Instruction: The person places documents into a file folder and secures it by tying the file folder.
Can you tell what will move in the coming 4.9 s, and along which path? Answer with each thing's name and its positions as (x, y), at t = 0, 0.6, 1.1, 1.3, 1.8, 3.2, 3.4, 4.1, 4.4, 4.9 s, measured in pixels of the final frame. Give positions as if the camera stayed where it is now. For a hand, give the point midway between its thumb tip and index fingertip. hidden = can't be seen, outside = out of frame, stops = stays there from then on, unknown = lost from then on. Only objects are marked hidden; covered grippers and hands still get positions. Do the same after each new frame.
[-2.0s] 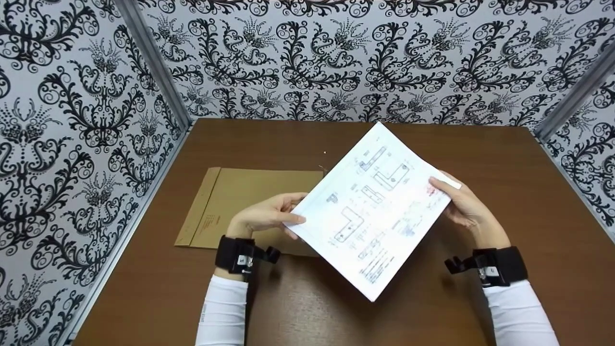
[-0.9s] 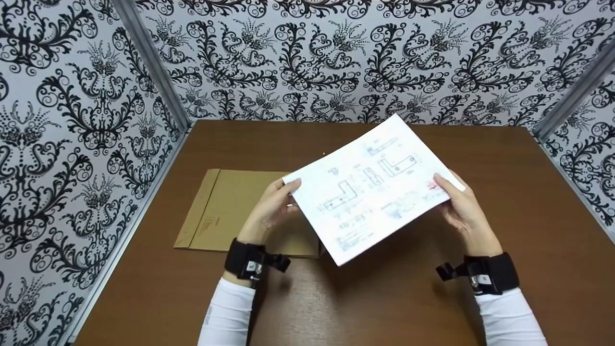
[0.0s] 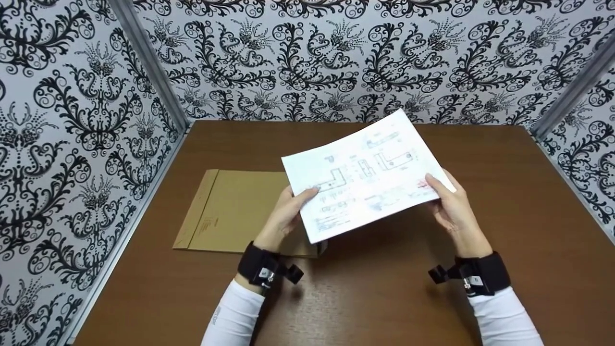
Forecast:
stack of white printed documents: (363, 177) (353, 179) (352, 184) (355, 187) (360, 197) (366, 197) (372, 197) (382, 200) (389, 203) (394, 204)
left hand: (320, 189) (307, 186) (305, 187) (308, 189) (311, 195) (309, 196) (307, 200) (312, 211) (321, 219) (326, 221)
right hand: (429, 172) (417, 180) (420, 184) (417, 185) (411, 188) (409, 199) (413, 199) (418, 201) (426, 202) (432, 203)

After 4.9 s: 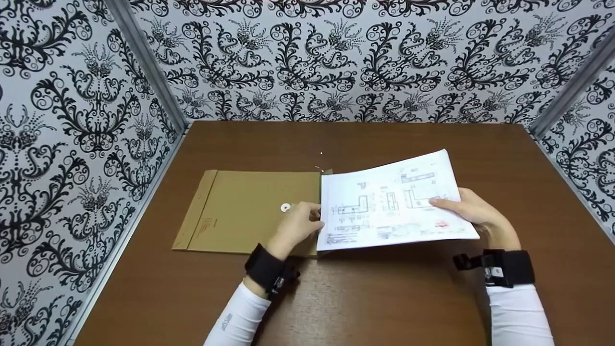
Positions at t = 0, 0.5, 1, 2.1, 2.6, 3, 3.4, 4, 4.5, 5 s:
stack of white printed documents: (393, 204) (394, 206) (389, 207) (386, 204) (385, 203) (380, 203) (369, 202) (359, 204) (354, 206) (347, 205)
left hand: (325, 220) (323, 220) (320, 221) (313, 223) stops
right hand: (431, 202) (431, 204) (428, 207) (422, 206) (422, 205) (417, 205) (403, 206) (384, 209) (376, 209) (363, 207)

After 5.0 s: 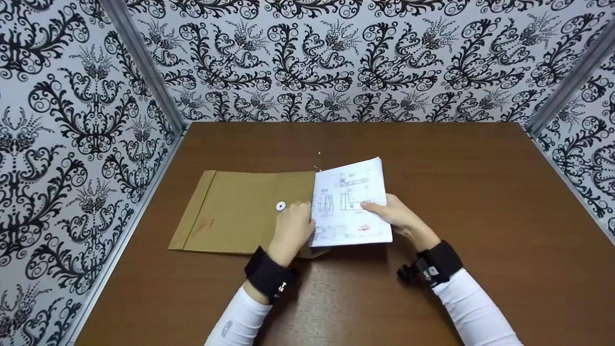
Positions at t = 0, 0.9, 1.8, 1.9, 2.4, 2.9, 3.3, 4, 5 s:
stack of white printed documents: (346, 205) (339, 205) (338, 207) (339, 207) (337, 207) (331, 207) (328, 207) (330, 210) (325, 211)
right hand: (361, 206) (344, 203) (351, 201) (355, 202) (355, 208) (344, 206) (337, 203) (341, 214) (326, 217)

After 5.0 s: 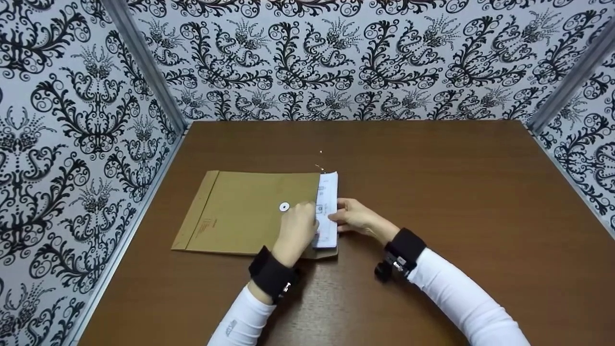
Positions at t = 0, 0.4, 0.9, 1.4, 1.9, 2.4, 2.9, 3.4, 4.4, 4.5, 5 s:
left hand: (315, 221) (316, 221) (315, 220) (313, 220) (313, 219) (312, 221) (312, 221) (313, 221) (318, 229) (318, 229) (316, 236)
right hand: (328, 216) (322, 215) (315, 213) (312, 213) (309, 213) (310, 214) (309, 215) (316, 212) (337, 222) stops

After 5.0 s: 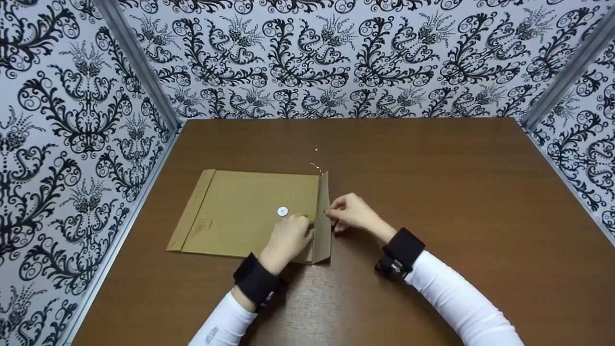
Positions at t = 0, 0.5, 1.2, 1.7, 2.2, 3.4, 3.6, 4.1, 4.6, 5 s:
brown string-tie file envelope: (251, 214) (250, 214) (250, 215) (250, 215) (249, 214) (249, 215) (250, 215) (258, 218) (276, 219) (293, 230)
left hand: (311, 234) (298, 245) (292, 241) (288, 239) (291, 224) (304, 195) (303, 195) (307, 192) (313, 185) (316, 184)
right hand: (329, 218) (321, 216) (310, 239) (309, 245) (310, 252) (309, 250) (309, 250) (323, 239) (343, 220) (353, 210)

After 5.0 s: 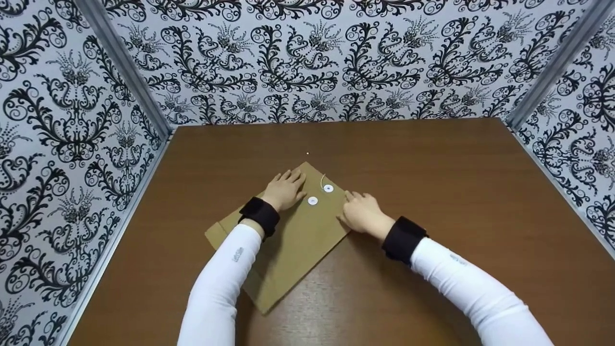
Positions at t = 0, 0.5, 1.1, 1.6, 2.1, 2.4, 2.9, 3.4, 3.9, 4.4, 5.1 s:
brown string-tie file envelope: (286, 234) (314, 237) (339, 235) (350, 234) stops
left hand: (307, 188) (311, 191) (317, 201) (320, 205) (320, 205) (320, 204) (321, 195) (330, 180) stops
right hand: (345, 212) (350, 200) (354, 186) (356, 185) (357, 203) unknown

